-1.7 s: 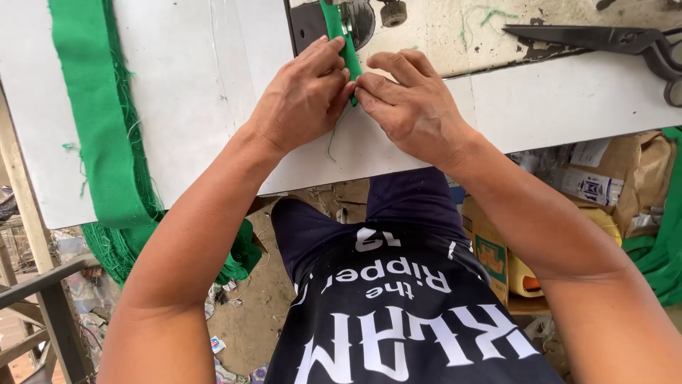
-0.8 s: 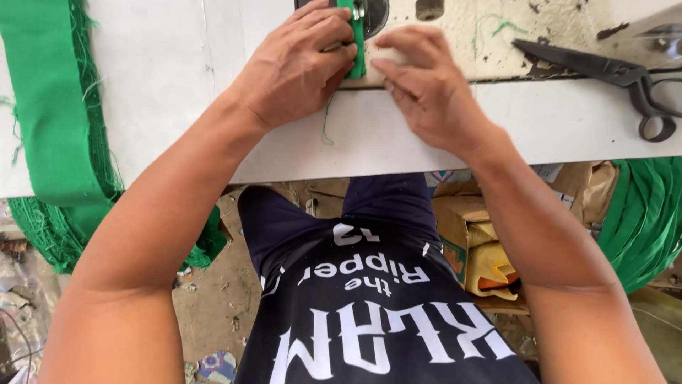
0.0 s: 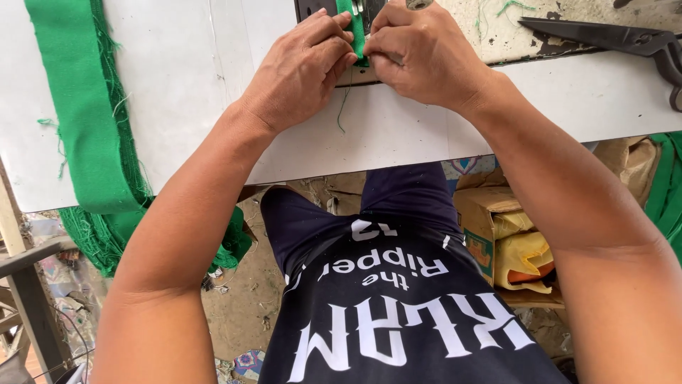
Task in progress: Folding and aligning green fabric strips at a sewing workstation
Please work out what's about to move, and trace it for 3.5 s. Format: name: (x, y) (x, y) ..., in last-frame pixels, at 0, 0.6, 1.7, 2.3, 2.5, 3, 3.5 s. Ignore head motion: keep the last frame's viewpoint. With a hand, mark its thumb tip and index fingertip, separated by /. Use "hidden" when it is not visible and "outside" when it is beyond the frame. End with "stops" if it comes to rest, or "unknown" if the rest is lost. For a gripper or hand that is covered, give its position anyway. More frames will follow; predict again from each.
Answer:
narrow folded green fabric strip: (355, 26) (355, 31) (344, 11) (347, 12) (350, 8) (352, 19) (356, 8)
left hand: (354, 52)/(348, 56) (360, 69)/(353, 56) (355, 60)/(350, 59) (348, 65)/(344, 72) (345, 75)/(350, 66) (339, 82)/(361, 64) (338, 41)/(347, 33)
right hand: (373, 49)/(366, 54) (364, 60)/(361, 63) (357, 48)/(371, 53) (357, 63)/(364, 63) (362, 96)/(366, 60) (357, 84)/(368, 61) (350, 73)/(359, 32)

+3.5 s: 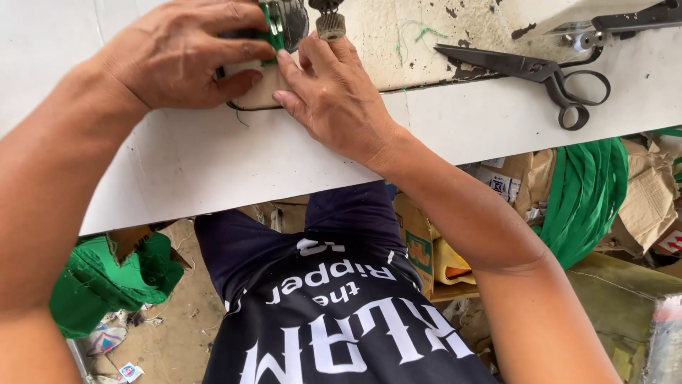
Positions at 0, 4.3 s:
narrow folded green fabric strip: (273, 27) outside
left hand: (256, 61)/(266, 52) (129, 164)/(70, 129)
right hand: (274, 94)/(279, 52) outside/(464, 342)

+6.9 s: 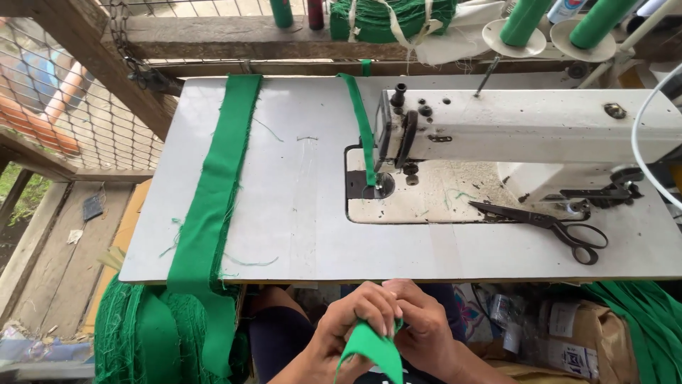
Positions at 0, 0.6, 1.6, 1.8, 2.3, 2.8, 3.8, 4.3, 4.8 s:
wide green fabric strip: (373, 347) (394, 319) (390, 296) (383, 318) (388, 297) (390, 273) (402, 272) (405, 249) (389, 264)
left hand: (381, 341)/(382, 338) (397, 322)/(404, 317) (397, 302)/(402, 291) (400, 310)/(406, 295) (401, 301)/(404, 293) (407, 284)/(403, 258) (397, 278)/(391, 244) (389, 234)/(392, 229) (383, 240)/(385, 233)
right hand: (373, 323)/(376, 319) (402, 347)/(413, 321) (409, 319)/(412, 303) (404, 326)/(412, 304) (413, 310)/(414, 298) (412, 261)/(416, 268) (419, 251)/(431, 251) (419, 235)/(426, 241) (396, 236)/(401, 242)

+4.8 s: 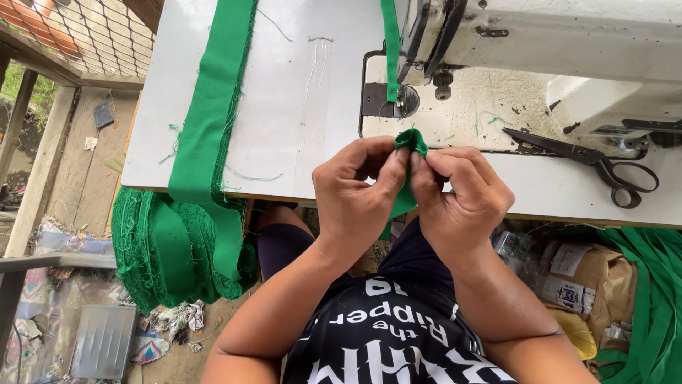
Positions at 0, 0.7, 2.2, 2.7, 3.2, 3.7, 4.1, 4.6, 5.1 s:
wide green fabric strip: (406, 181) (408, 159) (378, 210) (372, 210) (371, 209) (367, 210) (372, 202) (369, 213) (372, 219)
left hand: (402, 152)/(406, 144) (399, 149)/(408, 144) (378, 151)/(375, 150) (368, 161)/(370, 156) (384, 166)/(383, 158) (366, 149)/(366, 144) (361, 144)/(361, 139) (358, 149)/(357, 142) (360, 156)/(354, 150)
right hand: (418, 150)/(424, 157) (413, 148)/(412, 154) (374, 180)/(390, 172) (371, 193)/(371, 199) (373, 200)/(374, 188) (365, 184)/(369, 180) (354, 180)/(369, 176) (353, 187)/(359, 182) (354, 197)/(364, 188)

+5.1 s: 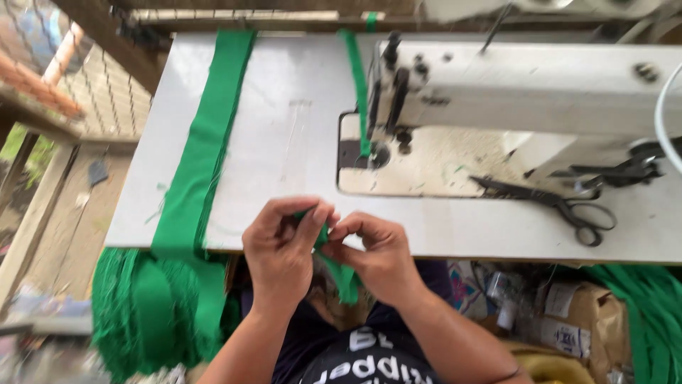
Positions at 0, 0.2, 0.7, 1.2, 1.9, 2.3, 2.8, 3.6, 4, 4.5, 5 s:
wide green fabric strip: (339, 269) (346, 271) (346, 257) (346, 254) (348, 255) (345, 246) (354, 255) (373, 238) stops
left hand: (323, 212)/(317, 207) (324, 214)/(320, 208) (338, 232)/(330, 196) (343, 232)/(337, 204) (342, 205)/(313, 167) (339, 200)/(322, 174) (337, 206)/(337, 203) (375, 173)/(368, 167) (371, 185)/(369, 174) (369, 175)/(367, 162) (370, 172)/(368, 157)
right hand: (323, 248)/(332, 239) (330, 244)/(335, 236) (339, 239)/(332, 233) (350, 240)/(339, 235) (346, 225)/(351, 226) (341, 221)/(346, 220) (339, 237)/(344, 227) (377, 201)/(372, 198) (379, 209)/(372, 198) (373, 195)/(368, 186) (372, 194)/(367, 184)

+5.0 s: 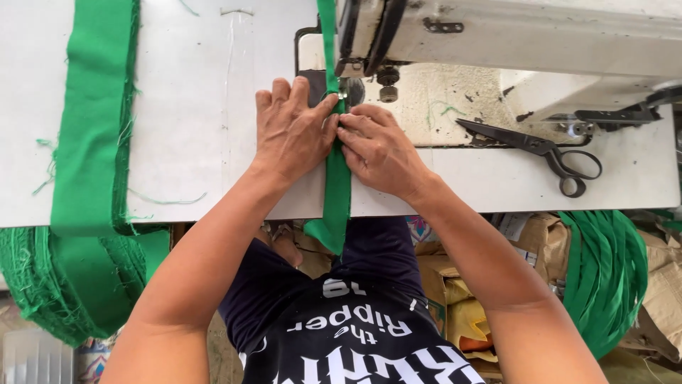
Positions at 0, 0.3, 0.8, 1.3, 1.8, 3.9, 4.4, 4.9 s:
wide green fabric strip: (337, 197) (336, 195) (338, 198) (341, 211) (334, 225) (332, 223) (339, 213) (342, 228)
left hand: (337, 116)/(334, 94) (335, 105)/(333, 83) (336, 106)/(334, 82) (390, 378)/(398, 344) (350, 279)/(322, 250) (330, 289)/(318, 306) (326, 291)/(323, 294) (333, 313)/(331, 318)
right hand: (339, 145)/(332, 131) (340, 138)/(336, 118) (336, 232)/(331, 224) (338, 263)/(334, 257) (327, 267)/(330, 270) (330, 301)/(341, 305) (344, 291)/(347, 296) (345, 310)/(351, 311)

